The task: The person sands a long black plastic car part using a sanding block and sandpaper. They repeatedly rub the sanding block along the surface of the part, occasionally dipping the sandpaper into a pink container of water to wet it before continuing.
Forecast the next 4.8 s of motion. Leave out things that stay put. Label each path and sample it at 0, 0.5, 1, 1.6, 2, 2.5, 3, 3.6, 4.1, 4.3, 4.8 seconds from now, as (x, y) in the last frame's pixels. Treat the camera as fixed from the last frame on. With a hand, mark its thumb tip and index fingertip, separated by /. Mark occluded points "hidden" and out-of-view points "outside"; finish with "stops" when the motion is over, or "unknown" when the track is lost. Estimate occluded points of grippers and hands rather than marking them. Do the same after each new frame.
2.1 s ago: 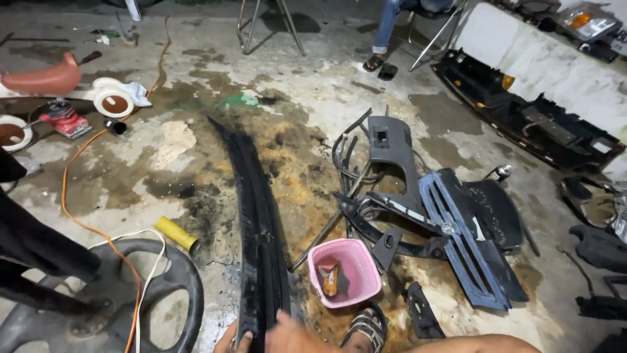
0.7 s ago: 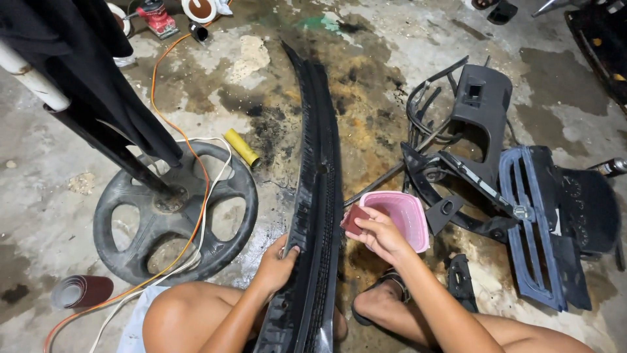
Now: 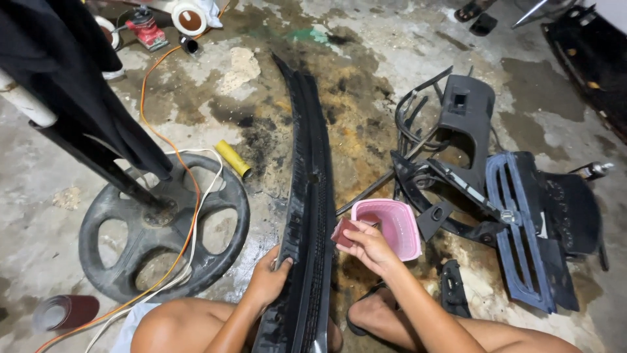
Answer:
reddish-brown sandpaper piece: (344, 232) (364, 214) (335, 227) hidden hidden hidden (328, 207) (307, 272) (308, 266) (308, 264) (309, 258)
right hand: (344, 233)/(341, 221) (367, 205)/(360, 204) (336, 232)/(332, 225) (332, 289)/(305, 287) (321, 267)/(308, 266) (315, 283)/(303, 286) (341, 215)/(325, 206) (314, 276)/(310, 278) (324, 260)/(307, 261) (321, 302)/(303, 303) (317, 267)/(309, 271)

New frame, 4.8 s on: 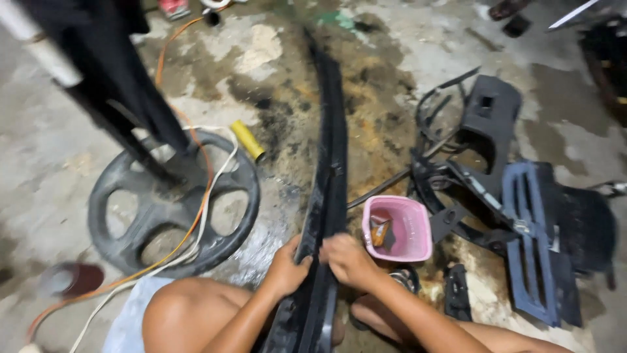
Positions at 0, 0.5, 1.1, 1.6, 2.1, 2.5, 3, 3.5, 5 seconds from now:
reddish-brown sandpaper piece: (324, 251) (329, 233) (333, 217) (332, 211) (332, 239) (333, 231) (338, 181) (340, 197) (339, 206)
right hand: (332, 261)/(324, 264) (335, 233)/(327, 237) (333, 242)/(321, 231) (335, 234)/(323, 224) (332, 256)/(324, 240) (339, 240)/(326, 236) (342, 195)/(329, 189) (345, 216)/(332, 199) (346, 224)/(333, 208)

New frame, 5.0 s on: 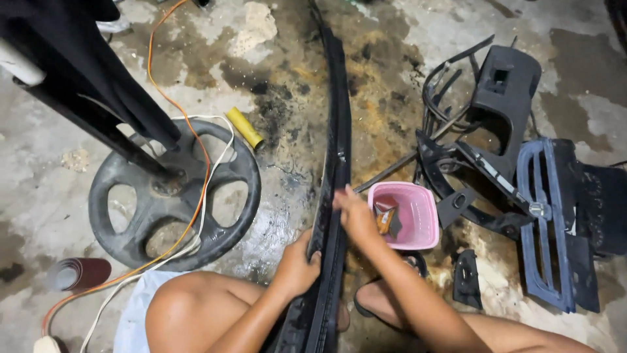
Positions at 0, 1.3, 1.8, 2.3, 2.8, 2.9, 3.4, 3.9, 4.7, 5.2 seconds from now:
reddish-brown sandpaper piece: (340, 196) (341, 199) (329, 255) (336, 267) (337, 266) (337, 267) (337, 266) (339, 268) (340, 266) (345, 214)
gray and yellow wet sandpaper piece: (395, 225) (395, 225) (395, 225) (389, 214) (383, 205) (393, 202) (419, 202) (406, 214) (402, 222) (402, 222)
left hand: (315, 255)/(322, 232) (318, 258)/(326, 237) (319, 267)/(315, 220) (317, 286)/(321, 273) (325, 283)/(317, 277) (326, 282)/(319, 274) (327, 283)/(320, 273) (327, 285)/(320, 277) (329, 260)/(336, 242) (319, 262)/(330, 240)
right hand: (348, 214)/(333, 199) (342, 216)/(333, 203) (341, 276)/(324, 259) (364, 229)/(362, 229) (397, 201)/(389, 195) (407, 199)/(401, 195) (428, 202)/(424, 204) (410, 211)/(412, 200) (331, 264)/(334, 262) (339, 210)/(353, 204)

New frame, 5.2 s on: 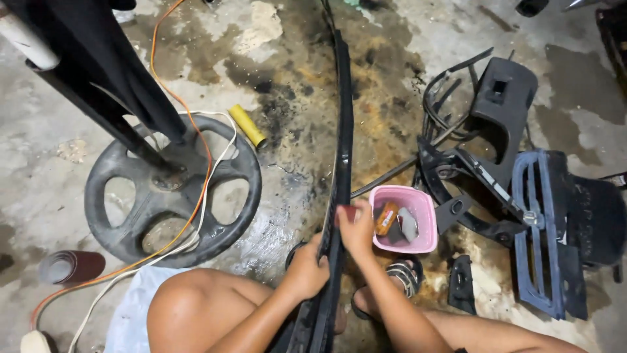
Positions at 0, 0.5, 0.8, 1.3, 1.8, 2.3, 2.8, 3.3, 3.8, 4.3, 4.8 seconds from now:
reddish-brown sandpaper piece: (347, 213) (344, 236) (348, 173) (349, 189) (346, 222) (345, 216) (348, 214) (343, 226) (335, 306) (347, 213) (350, 164)
right hand: (342, 208)/(355, 204) (338, 226)/(345, 228) (342, 172)/(350, 176) (339, 188)/(349, 186) (338, 215)/(346, 217) (335, 211)/(345, 212) (338, 210)/(344, 216) (335, 220)/(342, 223) (328, 297)/(329, 306) (341, 209)/(343, 216) (344, 162)/(346, 168)

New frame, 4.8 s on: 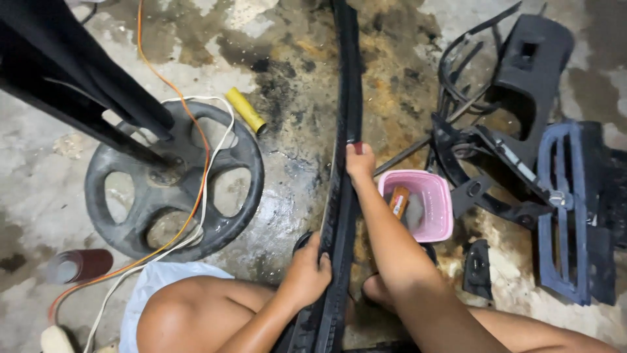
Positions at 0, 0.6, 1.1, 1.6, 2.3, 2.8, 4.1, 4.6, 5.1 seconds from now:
long black plastic car cowl panel: (344, 162) (350, 166) (353, 173) (353, 172) (351, 174) (350, 173) (348, 173) (345, 170) (346, 176)
reddish-brown sandpaper piece: (356, 148) (349, 235) (376, 274) (398, 278) (405, 273) (350, 277) (356, 211) (360, 172) (343, 293)
right hand: (349, 146)/(351, 153) (343, 228)/(344, 239) (375, 265)/(371, 262) (397, 272)/(392, 265) (401, 264)/(395, 277) (343, 272)/(352, 276) (348, 206)/(359, 208) (352, 168)/(362, 172) (334, 287)/(342, 289)

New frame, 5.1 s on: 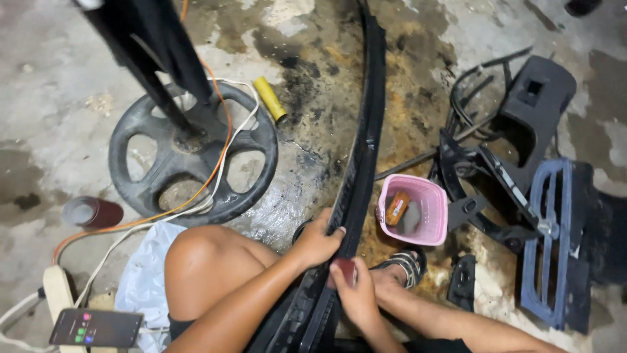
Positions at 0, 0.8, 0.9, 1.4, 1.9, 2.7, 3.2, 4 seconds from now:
reddish-brown sandpaper piece: (343, 272) (338, 259) (323, 298) (341, 260) (325, 298) hidden hidden hidden
gray and yellow wet sandpaper piece: (411, 217) (411, 217) (411, 217) (411, 217) (411, 217) (411, 217) (416, 207) (436, 201)
right hand: (335, 265)/(342, 269) (348, 274)/(331, 266) (340, 301)/(322, 294) (344, 281)/(334, 274) (326, 316)/(317, 312) (419, 219)/(411, 215) (397, 227)/(405, 221) (448, 205)/(449, 204)

